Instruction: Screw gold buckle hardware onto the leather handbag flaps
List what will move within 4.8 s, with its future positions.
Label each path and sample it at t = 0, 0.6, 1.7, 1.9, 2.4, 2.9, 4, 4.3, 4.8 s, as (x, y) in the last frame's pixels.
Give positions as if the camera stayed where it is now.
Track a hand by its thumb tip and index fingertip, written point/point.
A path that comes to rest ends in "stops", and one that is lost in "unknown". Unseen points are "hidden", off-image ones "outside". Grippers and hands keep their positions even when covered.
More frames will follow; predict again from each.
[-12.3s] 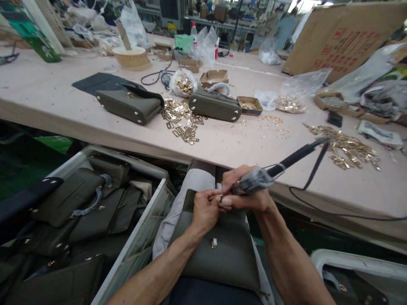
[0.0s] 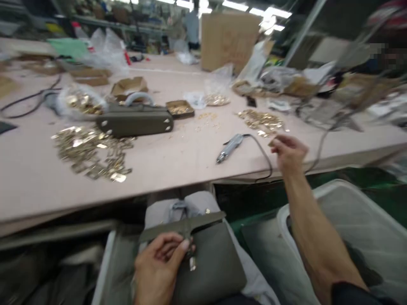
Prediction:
olive leather handbag: hidden (188, 265) (190, 267) (191, 267) (191, 266) (199, 268) (201, 276) (203, 276) (203, 280)
gold buckle face plate: (272, 146) (191, 240) (192, 249) (192, 245) (194, 246) (194, 222) stops
right hand: (271, 144)/(274, 138) (191, 231)/(189, 230) (191, 239)/(191, 237) (192, 238)/(191, 238) (203, 255)/(191, 245) (200, 217)/(194, 222) (201, 218)/(200, 221) (203, 220)/(201, 220) (198, 218)/(201, 219)

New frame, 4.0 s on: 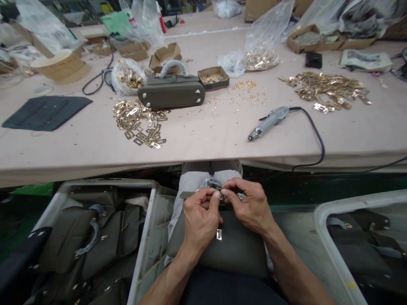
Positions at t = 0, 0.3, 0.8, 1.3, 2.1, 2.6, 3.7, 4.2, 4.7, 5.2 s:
left hand: (221, 192)/(221, 195) (223, 194)/(222, 197) (222, 192)/(223, 201) (223, 194)/(223, 201) (225, 195)/(225, 200) (224, 195)/(224, 198) (226, 192)/(224, 194) (232, 196)/(229, 189) (229, 195)/(226, 191) (231, 194)/(226, 191)
right hand: (226, 191)/(224, 193) (227, 193)/(226, 192) (223, 191)/(226, 192) (223, 194)/(224, 192) (224, 195)/(223, 191) (228, 194)/(224, 191) (226, 191)/(223, 187) (231, 189)/(226, 186) stops

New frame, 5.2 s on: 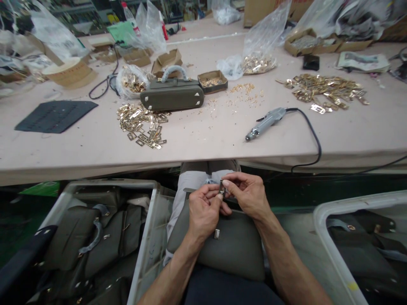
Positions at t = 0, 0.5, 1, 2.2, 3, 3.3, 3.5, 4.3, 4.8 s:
olive leather handbag: (219, 239) (220, 240) (220, 240) (215, 248) (204, 273) (207, 271) (204, 275) (179, 219) (178, 203)
gold buckle face plate: (222, 189) (222, 191) (222, 190) (216, 198) (212, 214) (210, 221) (205, 212) (190, 182) (186, 171)
left hand: (227, 192)/(223, 189) (224, 196)/(223, 188) (225, 191)/(223, 189) (221, 198)/(222, 201) (210, 222)/(212, 221) (214, 223)/(212, 215) (211, 223)/(208, 216) (187, 181)/(192, 181) (185, 167)/(189, 170)
right hand: (224, 183)/(222, 182) (223, 184)/(223, 182) (225, 182)/(224, 182) (211, 190)/(215, 194) (199, 213)/(206, 212) (204, 207)/(213, 211) (202, 212)/(209, 211) (174, 152)/(176, 151) (157, 141)/(153, 138)

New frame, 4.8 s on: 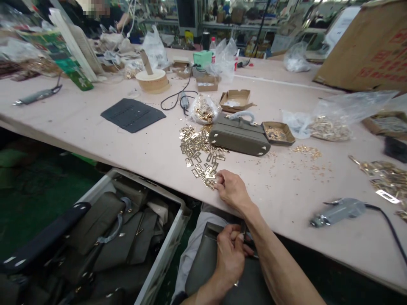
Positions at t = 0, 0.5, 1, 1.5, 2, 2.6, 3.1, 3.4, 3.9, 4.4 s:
olive leather handbag: (230, 273) (245, 285) (259, 294) (258, 297) (258, 301) (258, 300) (255, 298) (257, 298) stops
gold buckle face plate: (242, 234) (253, 235) (266, 246) (265, 246) (264, 249) (265, 252) (263, 251) (264, 251) stops
gold buckle backing frame: (216, 179) (270, 225) (267, 245) (265, 244) (265, 248) (265, 251) (264, 249) (264, 250) stops
left hand: (244, 231)/(243, 231) (256, 237)/(255, 233) (267, 247)/(269, 237) (269, 252)/(270, 239) (271, 257)/(269, 242) (270, 258)/(271, 247) (267, 261)/(262, 243) (268, 259)/(263, 243) (268, 257)/(264, 243) (270, 257)/(267, 249)
right hand: (219, 185)/(216, 180) (274, 232)/(271, 217) (273, 243)/(269, 239) (273, 245)/(268, 240) (273, 247)/(268, 243) (272, 246)/(265, 242) (269, 243)/(263, 240) (270, 244)/(265, 240) (269, 243)/(264, 241) (274, 252)/(264, 242)

